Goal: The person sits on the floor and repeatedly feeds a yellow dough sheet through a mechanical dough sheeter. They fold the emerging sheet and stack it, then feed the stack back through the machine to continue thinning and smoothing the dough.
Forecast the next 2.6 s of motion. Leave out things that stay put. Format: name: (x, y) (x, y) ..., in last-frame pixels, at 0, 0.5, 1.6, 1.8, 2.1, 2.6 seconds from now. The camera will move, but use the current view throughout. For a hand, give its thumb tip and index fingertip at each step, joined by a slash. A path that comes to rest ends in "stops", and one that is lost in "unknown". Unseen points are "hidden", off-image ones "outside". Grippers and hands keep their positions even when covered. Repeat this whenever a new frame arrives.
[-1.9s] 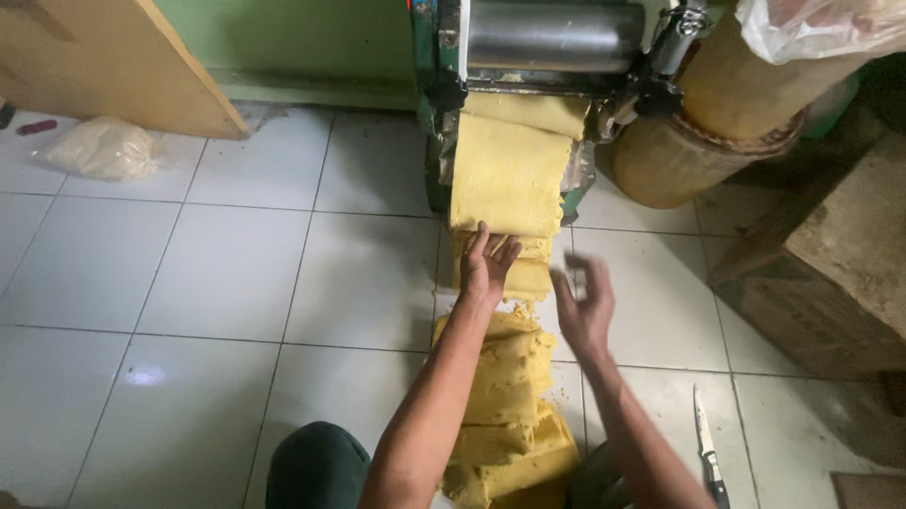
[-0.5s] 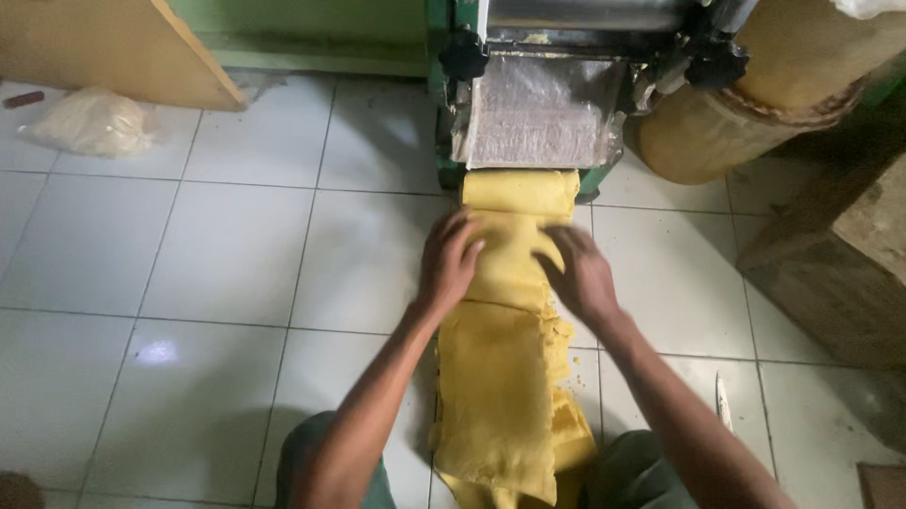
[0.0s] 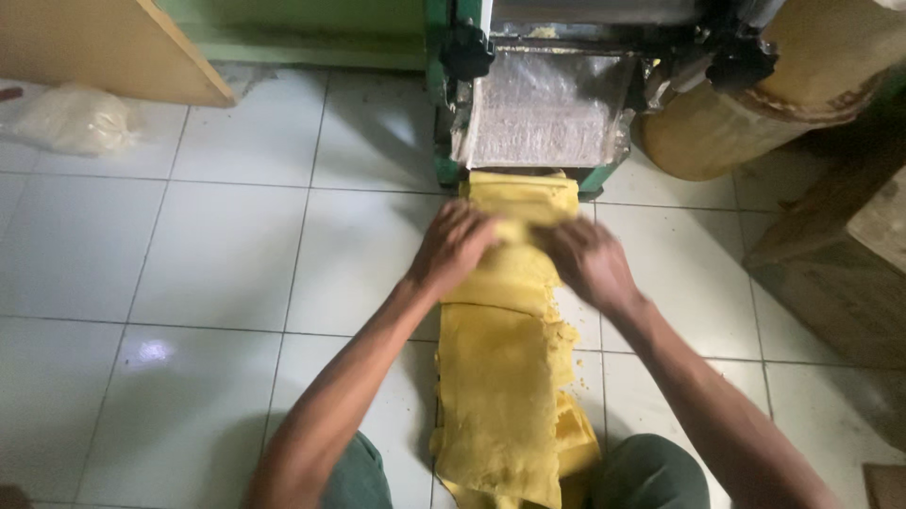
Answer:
long smooth yellow dough sheet: (510, 283) (518, 318) (516, 313) (515, 306) (513, 297) (515, 296)
black adjustment knob: (466, 54) (466, 54) (466, 54) (466, 54) (455, 25) (460, 40)
left hand: (495, 235)/(504, 218) (482, 362)/(483, 343) (513, 410)/(517, 378) (518, 269)/(513, 215) (479, 43)/outside outside/(457, 43)
right hand: (544, 248)/(537, 231) (558, 388)/(550, 370) (525, 428)/(524, 395) (517, 385)/(517, 368) (515, 369)/(517, 346) (511, 368)/(513, 343)

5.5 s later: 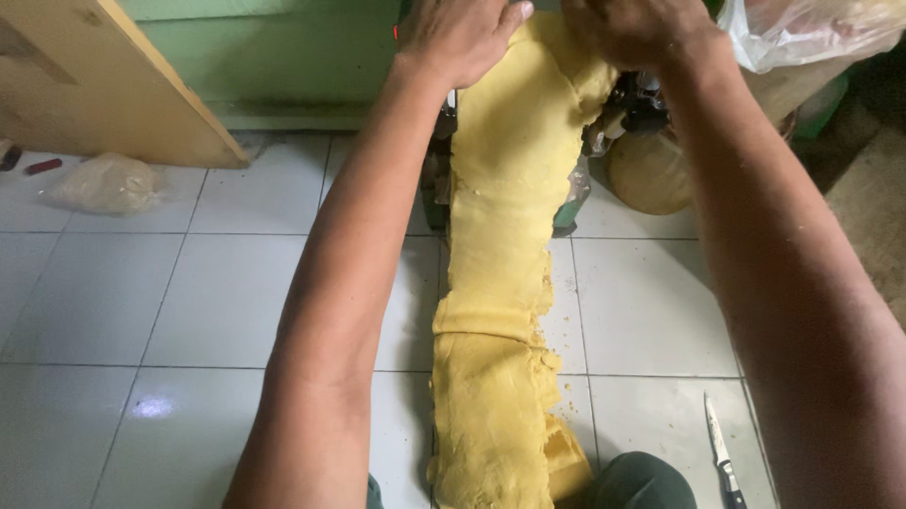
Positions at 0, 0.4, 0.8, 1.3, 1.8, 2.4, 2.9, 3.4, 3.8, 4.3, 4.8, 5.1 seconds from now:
long smooth yellow dough sheet: hidden hidden hidden (498, 250) (505, 243) (504, 245) (499, 267) (488, 284) (479, 295) (488, 281) (496, 268) (498, 274)

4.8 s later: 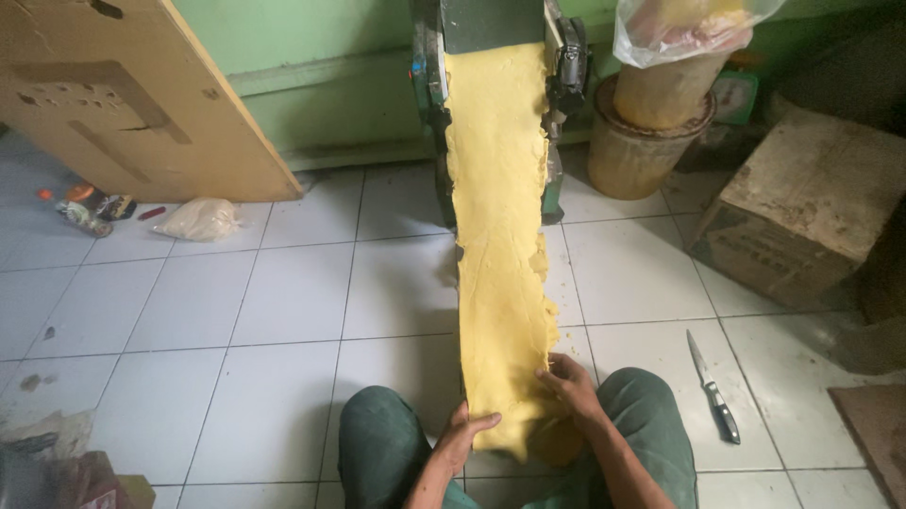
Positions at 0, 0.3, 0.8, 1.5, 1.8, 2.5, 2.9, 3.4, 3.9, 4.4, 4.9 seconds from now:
long smooth yellow dough sheet: (500, 240) (501, 243) (505, 244) (503, 246) (505, 243) (521, 223) (507, 222) (506, 206) (502, 199) (503, 198) (504, 187)
left hand: (499, 415)/(495, 395) (498, 413)/(500, 392) (501, 420)/(511, 403) (495, 402)/(495, 390) (493, 394)/(492, 387) (559, 397)/(562, 391) (501, 371)/(502, 369) (503, 329)/(495, 319) (497, 315)/(485, 295) (496, 311)/(493, 295) (499, 303)/(495, 284)
right hand: (536, 369)/(537, 358) (537, 366)/(535, 357) (550, 356)/(537, 358) (536, 372)/(529, 363) (536, 368)/(527, 364) (567, 345)/(551, 340) (545, 358)/(538, 354) (544, 328)/(542, 317) (532, 310)/(532, 300) (529, 304)/(530, 293) (534, 291)/(534, 280)

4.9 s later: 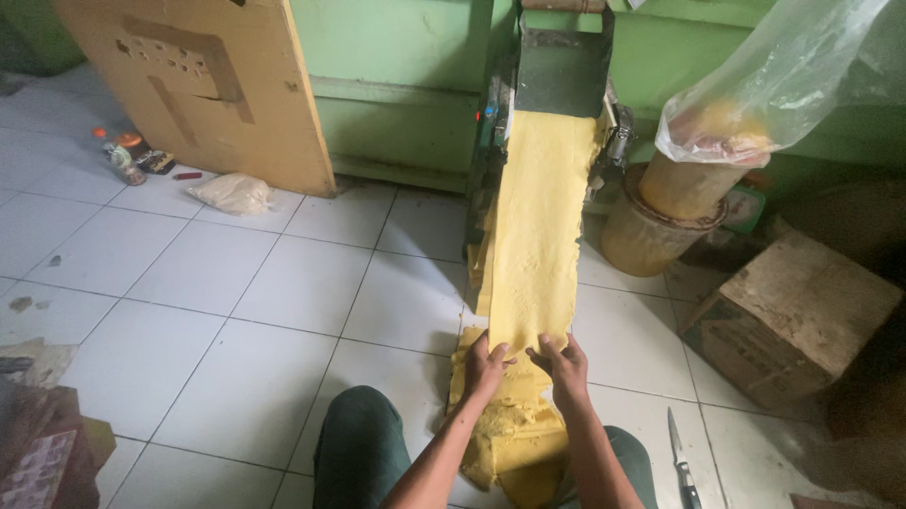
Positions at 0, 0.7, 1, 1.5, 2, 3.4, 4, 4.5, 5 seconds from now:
long smooth yellow dough sheet: (538, 233) (542, 225) (534, 216) (534, 216) (534, 216) (532, 205) (532, 213) (527, 200) (527, 200)
rough yellow dough sheet: (512, 389) (512, 389) (512, 389) (512, 389) (512, 389) (512, 389) (512, 389) (504, 274) (503, 289)
left hand: (509, 336)/(508, 318) (517, 319)/(511, 305) (497, 386)/(492, 369) (451, 338)/(440, 329) (480, 320)/(487, 318) (502, 293)/(478, 266) (451, 304)/(450, 319) (478, 389)/(469, 362) (482, 403)/(459, 384)
right hand: (543, 333)/(543, 324) (550, 315)/(549, 308) (518, 393)/(521, 375) (571, 359)/(577, 354) (547, 349)/(545, 340) (528, 306)/(536, 283) (551, 306)/(552, 318) (524, 392)/(523, 359) (507, 397)/(512, 381)

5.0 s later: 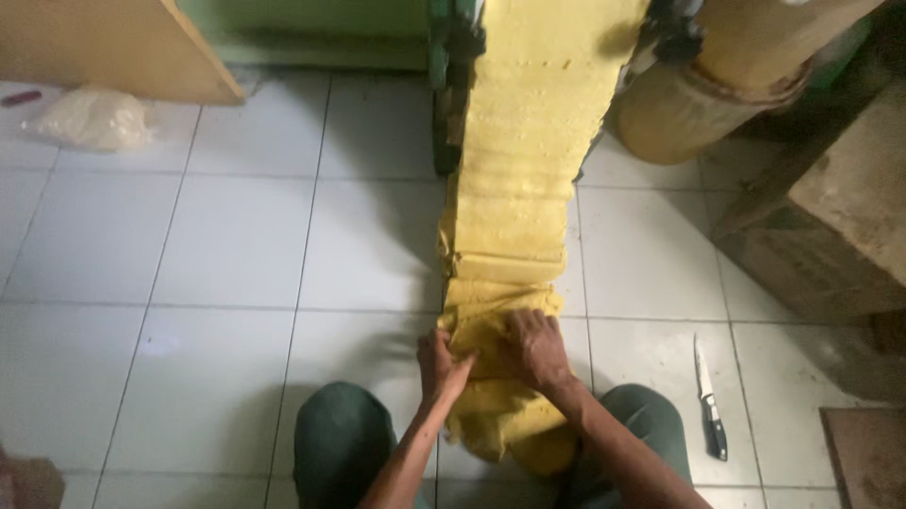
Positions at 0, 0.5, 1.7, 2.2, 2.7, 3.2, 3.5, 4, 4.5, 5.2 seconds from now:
rough yellow dough sheet: (493, 332) (499, 333) (507, 331) (531, 167) (521, 166) (524, 162) (511, 164) (542, 169) (507, 194) (514, 201)
left hand: (477, 352)/(447, 333) (483, 354)/(472, 341) (488, 283)/(488, 271) outside outside outside (470, 235)/(425, 203) (535, 258)/(540, 241) (461, 251)/(431, 247) (459, 273)/(429, 264)
right hand: (505, 344)/(509, 324) (507, 348)/(504, 330) (507, 346)/(498, 339) outside outside outside (585, 203)/(582, 190) (570, 235)/(550, 228) (545, 276)/(558, 259) (546, 271)/(548, 262)

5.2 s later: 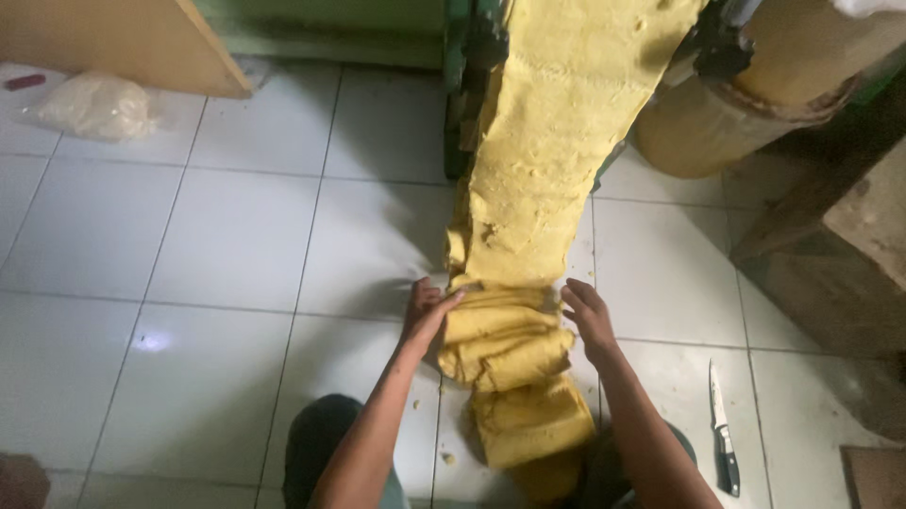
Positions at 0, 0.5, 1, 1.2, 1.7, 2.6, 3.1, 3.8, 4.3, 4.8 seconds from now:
rough yellow dough sheet: (531, 212) (530, 206) (559, 112) (570, 75) (579, 91) (583, 51) (588, 35) stops
left hand: (469, 284)/(437, 271) (494, 305)/(463, 283) (522, 167)/(480, 152) (526, 130)/(505, 131) (533, 182)/(526, 162) (550, 117)/(538, 119) (471, 348)/(464, 325) (394, 352)/(378, 339) (390, 352)/(364, 340) (391, 348)/(364, 340)
right hand: (560, 285)/(562, 275) (542, 308)/(549, 281) (579, 193)/(586, 170) (569, 130)/(590, 115) (582, 161)/(575, 144) (525, 405)/(511, 368) (520, 403)/(526, 369) (629, 234)/(670, 207) (570, 224)/(569, 207) (563, 280)/(568, 273)

